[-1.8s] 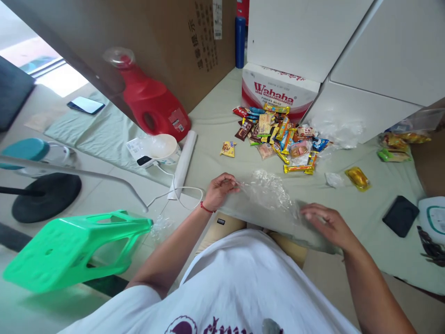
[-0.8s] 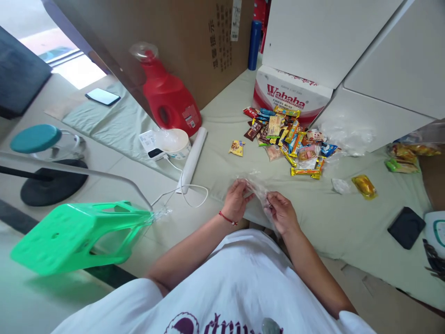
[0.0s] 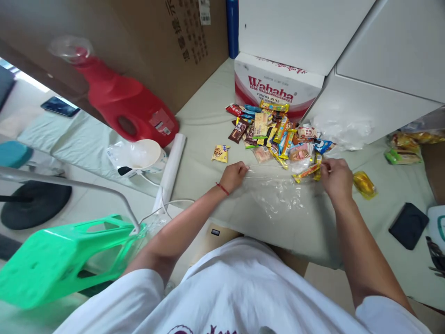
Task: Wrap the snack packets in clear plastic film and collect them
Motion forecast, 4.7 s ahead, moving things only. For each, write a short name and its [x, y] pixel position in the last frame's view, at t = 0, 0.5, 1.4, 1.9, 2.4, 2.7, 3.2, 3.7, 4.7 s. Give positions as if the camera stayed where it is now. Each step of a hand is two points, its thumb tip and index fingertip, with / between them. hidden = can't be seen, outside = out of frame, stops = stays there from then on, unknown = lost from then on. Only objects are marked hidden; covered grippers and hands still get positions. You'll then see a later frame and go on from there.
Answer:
clear plastic film sheet: [282, 193] [270, 194] [276, 200] [276, 204] [272, 201] [277, 202] [262, 210] stops
green-edged wafer packet: [262, 124] [262, 124] [262, 124] [262, 124] [262, 124] [262, 124] [261, 120] [301, 124] hidden
left hand: [248, 167]/[242, 174] [241, 169]/[237, 165] [242, 216]/[248, 197] [254, 193]/[257, 200] [256, 186]/[258, 177] [254, 178]/[256, 170] [254, 189]/[254, 171] stops
right hand: [317, 166]/[317, 166] [255, 227]/[250, 217] [321, 208]/[323, 203] [237, 215]/[233, 198] unknown

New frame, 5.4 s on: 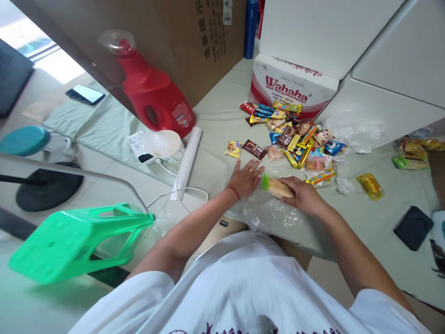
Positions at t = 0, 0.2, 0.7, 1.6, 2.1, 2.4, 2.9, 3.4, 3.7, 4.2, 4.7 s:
clear plastic film sheet: [270, 206] [270, 206] [270, 206] [270, 206] [270, 206] [270, 206] [267, 198] [267, 189] [267, 188] [263, 182] [257, 182]
green-edged wafer packet: [278, 186] [271, 188] [292, 178] [266, 186] [265, 188] [264, 190] [268, 189] [268, 189] [268, 189] [268, 189] [272, 185]
green-edged wafer packet: [276, 189] [270, 190] [272, 189] [266, 190] [265, 191] [264, 193] [268, 191] [268, 191] [268, 191] [268, 191] [272, 187]
left hand: [261, 176]/[265, 168] [259, 174]/[265, 168] [257, 171]/[263, 169] [258, 177]/[263, 168] [256, 175]/[262, 165] [249, 186]/[259, 173] [241, 222]/[249, 217] [241, 194]/[239, 196] [241, 201]/[238, 205] [224, 179]/[222, 173] [260, 194]/[268, 186]
right hand: [281, 199]/[277, 180] [280, 197]/[273, 180] [292, 184]/[285, 176] [270, 195]/[268, 180] [269, 195]/[262, 178] [266, 197]/[258, 181] [295, 229]/[288, 218] [294, 194]/[295, 188] [295, 219]/[293, 218] [293, 168]/[293, 168] [262, 165]/[260, 164]

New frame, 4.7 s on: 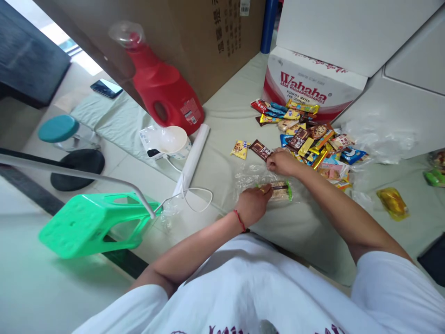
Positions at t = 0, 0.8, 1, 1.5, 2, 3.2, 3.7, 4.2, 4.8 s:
clear plastic film sheet: [263, 186] [268, 195] [265, 197] [264, 199] [267, 197] [280, 195] [264, 193] [284, 205] [337, 214]
green-edged wafer packet: [277, 191] [268, 196] [268, 196] [268, 199] [268, 198] [278, 196] [264, 194] [284, 206] [337, 215]
green-edged wafer packet: [277, 194] [268, 199] [268, 199] [268, 201] [268, 200] [278, 198] [264, 196] [284, 206] [337, 215]
left hand: [264, 199]/[273, 191] [250, 198]/[260, 198] [243, 187]/[243, 167] [222, 211]/[231, 211] [246, 207]/[240, 211] [268, 199]/[271, 193] [258, 190]/[255, 181] [284, 232]/[292, 228] [317, 230]/[335, 224]
right hand: [269, 169]/[268, 167] [277, 207]/[279, 216] [277, 208]/[280, 217] [281, 214]/[276, 217] [270, 210]/[263, 202] [299, 190]/[300, 195] [274, 193]/[270, 194] [296, 215]/[286, 217] [352, 219]/[349, 215]

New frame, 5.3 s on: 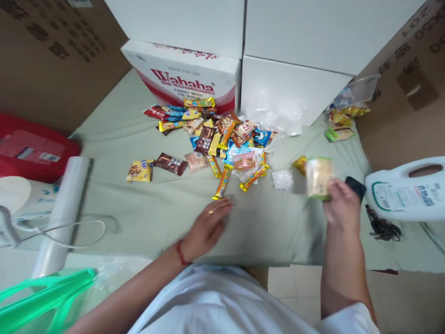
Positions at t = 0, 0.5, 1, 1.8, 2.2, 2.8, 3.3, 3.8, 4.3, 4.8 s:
clear plastic film sheet: [319, 178] [333, 153] [344, 131] stops
green-edged wafer packet: [319, 178] [333, 153] [344, 131] stops
clear plastic film sheet: hidden hidden hidden [176, 224] [168, 223] [167, 226] [168, 226] [173, 222] [173, 219] [172, 226]
left hand: [221, 221]/[236, 207] [178, 220]/[187, 210] [175, 221]/[182, 215] [157, 230]/[170, 225] [139, 218]/[148, 220] [169, 237]/[154, 221] [138, 217]/[150, 229] [140, 218]/[155, 230] [121, 214]/[143, 229] [140, 220]/[164, 221]

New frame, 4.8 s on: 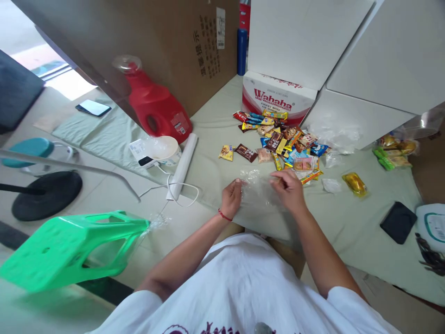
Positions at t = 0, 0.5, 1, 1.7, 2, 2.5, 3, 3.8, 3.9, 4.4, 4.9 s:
clear plastic film sheet: [259, 188] [260, 204] [261, 201] [259, 209] [258, 207] [257, 198] [269, 196] [268, 196] [268, 196] [262, 202] [270, 202]
left hand: [240, 179]/[247, 186] [247, 178]/[243, 187] [239, 171]/[237, 177] [220, 192]/[217, 196] [224, 190]/[221, 195] [222, 204]/[220, 208] [251, 168]/[256, 173] [227, 178]/[227, 180] [227, 177]/[225, 180] [231, 171]/[233, 174] [253, 189]/[256, 189]
right hand: [272, 180]/[270, 174] [251, 188]/[244, 189] [289, 238]/[285, 232] [289, 195]/[294, 189] [283, 213]/[278, 210] [248, 180]/[248, 168] [239, 195]/[240, 182] [265, 224]/[258, 211] [268, 226]/[261, 214] [228, 243]/[225, 223] [227, 229]/[224, 218]

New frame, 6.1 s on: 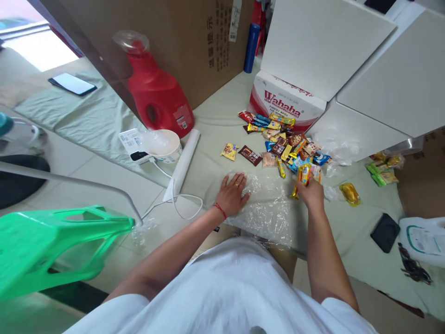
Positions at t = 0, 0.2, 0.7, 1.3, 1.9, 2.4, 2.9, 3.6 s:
clear plastic film sheet: [266, 210] [266, 210] [266, 210] [266, 210] [266, 210] [266, 210] [258, 208] [256, 186]
bunch of yellow-orange snack bars: [303, 176] [279, 164] [297, 182] [255, 190] [248, 195] [253, 198] stops
left hand: [249, 193]/[247, 177] [249, 193]/[248, 177] [251, 183]/[252, 172] [242, 183]/[251, 173] [241, 181]/[249, 173] [223, 201]/[238, 196] [223, 213]/[229, 214] [216, 178]/[221, 171]
right hand: [294, 179]/[299, 180] [278, 168]/[286, 166] [290, 192]/[292, 179] [259, 194]/[259, 186] [254, 203]/[253, 190] [258, 213]/[257, 195] [277, 230]/[273, 231] [269, 176]/[267, 172]

